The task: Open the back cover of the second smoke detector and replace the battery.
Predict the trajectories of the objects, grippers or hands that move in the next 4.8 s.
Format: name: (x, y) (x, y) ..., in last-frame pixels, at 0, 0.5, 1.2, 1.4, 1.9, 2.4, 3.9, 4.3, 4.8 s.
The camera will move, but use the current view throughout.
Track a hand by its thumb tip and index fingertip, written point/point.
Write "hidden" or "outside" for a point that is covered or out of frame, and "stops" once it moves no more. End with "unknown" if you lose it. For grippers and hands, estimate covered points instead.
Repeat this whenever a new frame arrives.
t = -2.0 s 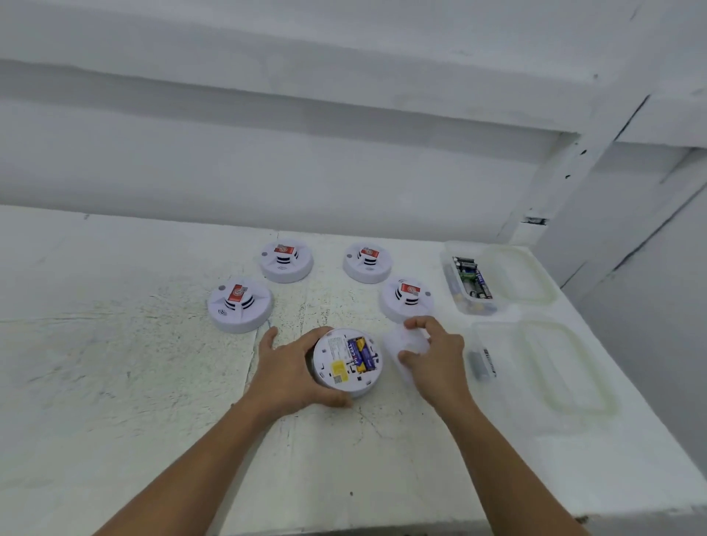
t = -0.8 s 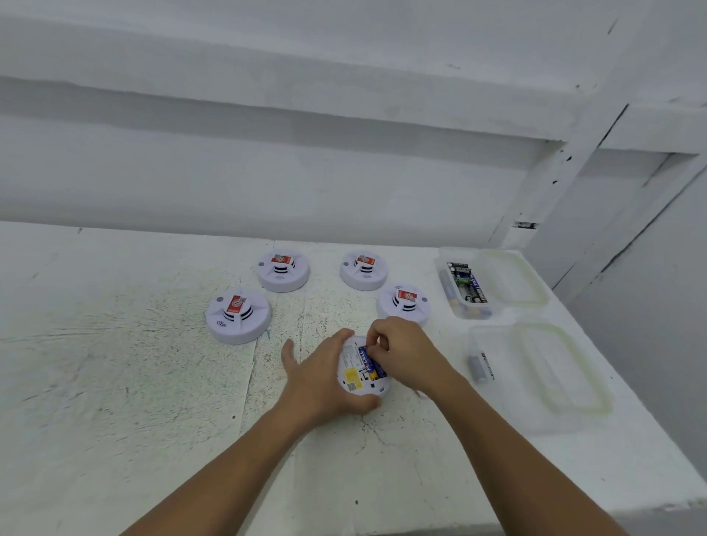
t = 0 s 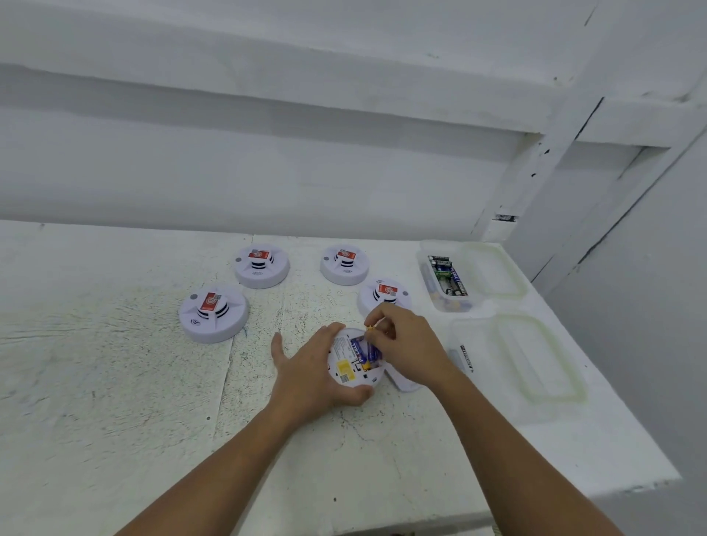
blue and yellow battery: (373, 343) (485, 323) (472, 356) stops
blue and yellow battery: (360, 354) (361, 353) (362, 353) (362, 353) (363, 353) (361, 352) (390, 342) (492, 333) (477, 355)
right hand: (368, 328)/(369, 326) (487, 325)/(484, 313) (486, 347)/(476, 350) (494, 335)/(486, 341) (397, 322)/(388, 323) (366, 357)/(364, 354) (392, 333)/(383, 344) (487, 321)/(478, 314) (486, 344)/(487, 344)

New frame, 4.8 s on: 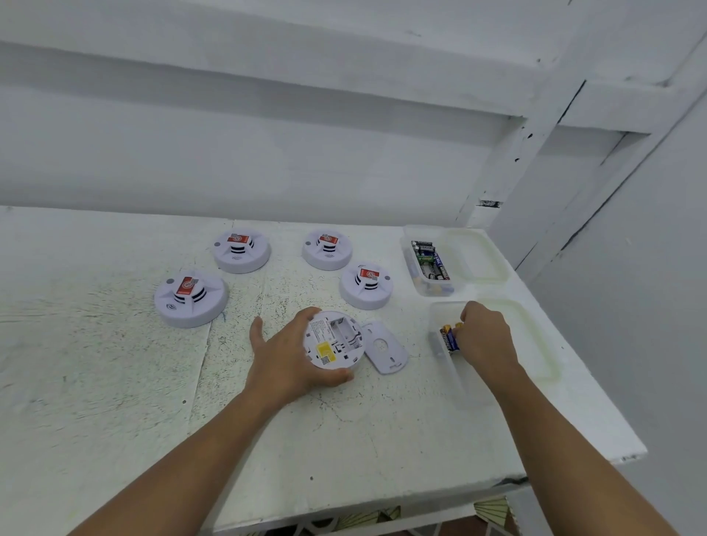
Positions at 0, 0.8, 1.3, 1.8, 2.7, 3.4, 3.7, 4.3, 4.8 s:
white round smoke detector: (334, 340) (334, 339) (335, 338) (334, 338) (333, 338) (331, 339) (331, 339) (328, 336) (319, 332)
green battery: (428, 261) (428, 261) (425, 258) (423, 245) (349, 317) (340, 336) (340, 335) (334, 327) (323, 322)
left hand: (358, 370)/(321, 306) (358, 369)/(321, 304) (358, 369)/(322, 304) (358, 367)/(321, 302) (356, 368)/(320, 306) (355, 371)/(320, 306) (354, 373)/(317, 305) (350, 363)/(315, 302) (344, 357)/(298, 298)
right hand: (464, 327)/(466, 326) (476, 265)/(469, 273) (443, 263)/(433, 256) (430, 253)/(431, 252) (347, 319)/(354, 307) (353, 347)/(340, 331) (350, 342)/(338, 330) (339, 339)/(344, 323) (328, 337)/(327, 322)

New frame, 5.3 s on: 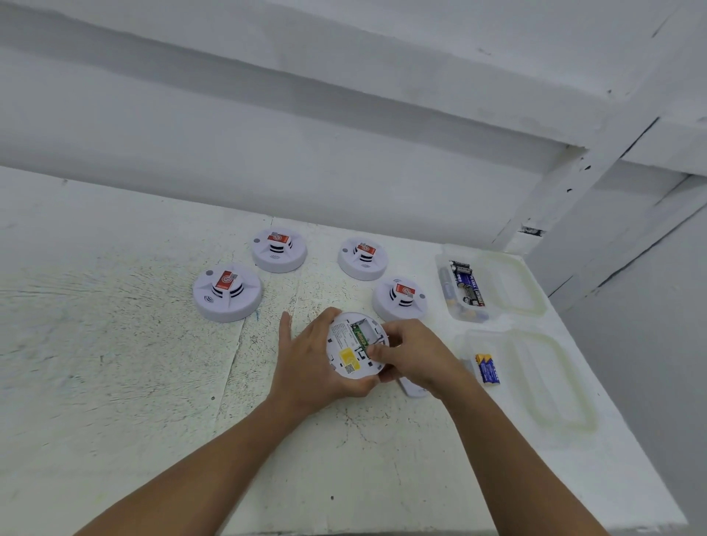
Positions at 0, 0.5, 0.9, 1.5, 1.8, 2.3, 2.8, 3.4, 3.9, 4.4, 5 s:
white oblong back cover: (412, 386) (412, 386) (412, 386) (412, 386) (412, 386) (412, 386) (412, 386) (412, 386) (412, 386) (412, 386) (404, 357)
green battery: (360, 336) (365, 342) (367, 342) (368, 340) (368, 341) (367, 341) (368, 342) (364, 340) (360, 335) (362, 343) (366, 349)
black battery: hidden hidden hidden (463, 280) (477, 275) (394, 307) (375, 335) (372, 338) (369, 333) (371, 340) (374, 348)
left hand: (378, 376)/(339, 313) (381, 379)/(345, 312) (383, 379)/(349, 310) (384, 379)/(350, 310) (384, 378)/(350, 313) (383, 378)/(350, 313) (383, 376)/(349, 314) (381, 372)/(350, 313) (376, 368)/(342, 305) (379, 376)/(348, 313) (380, 388)/(355, 328)
right hand: (365, 348)/(362, 339) (451, 267)/(451, 268) (469, 297)/(469, 299) (465, 293)/(454, 283) (482, 268)/(484, 265) (392, 301)/(392, 291) (367, 329)/(370, 319) (365, 321)/(364, 325) (361, 316)/(351, 311) (364, 321)/(355, 323) (395, 359)/(414, 363)

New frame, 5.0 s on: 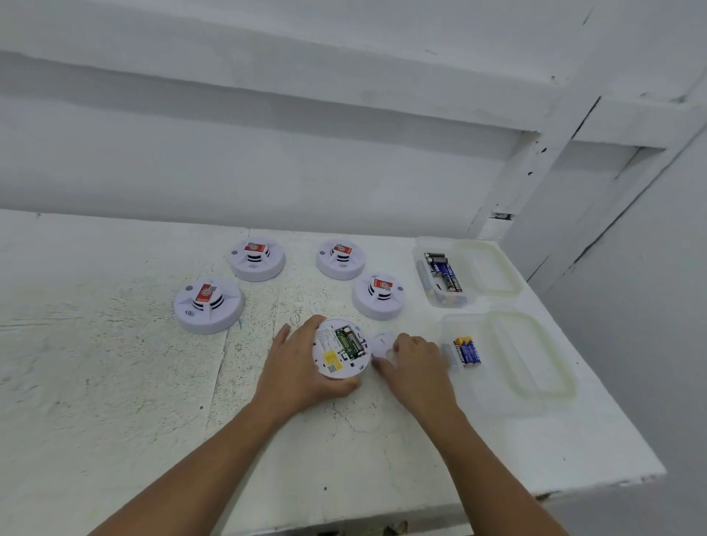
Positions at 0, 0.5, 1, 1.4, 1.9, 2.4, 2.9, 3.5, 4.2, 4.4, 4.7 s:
white round smoke detector: (341, 349) (338, 352) (334, 352) (333, 353) (334, 352) (333, 351) (333, 351) (336, 352) (333, 331) stops
white oblong back cover: (383, 347) (391, 333) (346, 338) (334, 347) (335, 347) (332, 348) (333, 348) (337, 346) hidden hidden hidden
left hand: (362, 379)/(335, 324) (354, 390)/(317, 306) (352, 390)/(334, 324) (348, 390)/(338, 325) (348, 391)/(336, 322) (348, 391)/(336, 323) (349, 392)/(334, 327) (344, 376)/(330, 330) (310, 332)/(310, 322) (311, 335)/(311, 326) (312, 338)/(313, 328)
right hand: (377, 351)/(396, 352) (388, 335)/(394, 340) (350, 352)/(350, 341) (347, 357)/(340, 348) (347, 360)/(317, 350) (334, 363)/(317, 348) (333, 362)/(317, 344) (351, 384)/(334, 343) (356, 323)/(338, 321) stops

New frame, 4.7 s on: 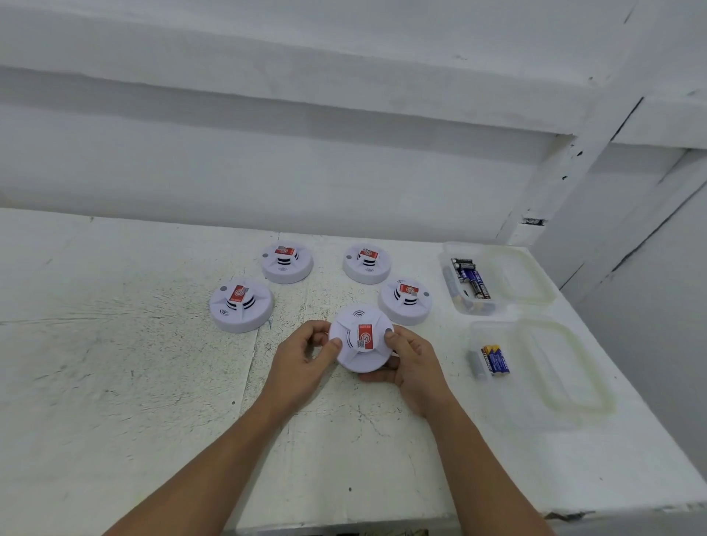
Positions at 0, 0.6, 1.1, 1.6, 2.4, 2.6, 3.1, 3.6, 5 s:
white round smoke detector: (361, 338) (363, 340) (363, 341) (363, 341) (363, 341) (363, 341) (363, 340) (363, 341) (333, 297)
left hand: (339, 340)/(340, 331) (340, 343)/(340, 331) (340, 341)/(340, 331) (340, 341)/(341, 331) (339, 342)/(341, 332) (340, 342)/(341, 332) (341, 342)/(342, 333) (340, 342)/(342, 332) (313, 301)/(311, 283)
right hand: (385, 331)/(368, 327) (387, 336)/(370, 329) (385, 341)/(369, 330) (384, 340)/(368, 329) (384, 341)/(367, 330) (385, 341)/(368, 329) (384, 341)/(368, 330) (385, 342)/(369, 330) (354, 296)/(351, 294)

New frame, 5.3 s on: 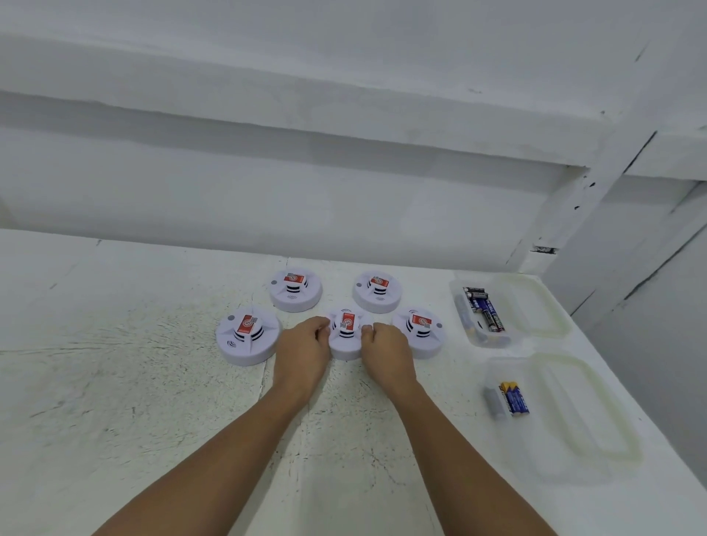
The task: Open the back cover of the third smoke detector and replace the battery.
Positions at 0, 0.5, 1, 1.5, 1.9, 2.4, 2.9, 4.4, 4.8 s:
white round smoke detector: (249, 335) (249, 335) (249, 336) (293, 344) (355, 378) (348, 411) stops
white oblong back cover: hidden hidden hidden hidden hidden (347, 410) (349, 412) (351, 414) (411, 382)
left hand: (322, 323)/(327, 318) (291, 308)/(293, 294) (222, 334)/(224, 341) (263, 336)/(256, 325) (328, 374)/(323, 355) (323, 432)/(323, 387) (363, 483)/(343, 361) (361, 470)/(344, 375) (364, 465)/(349, 378)
right hand: (370, 322)/(368, 347) (341, 303)/(345, 291) (263, 337)/(262, 340) (313, 330)/(319, 332) (379, 373)/(379, 377) (357, 437)/(359, 413) (358, 426)/(348, 409) (357, 428)/(357, 406) (397, 379)/(417, 371)

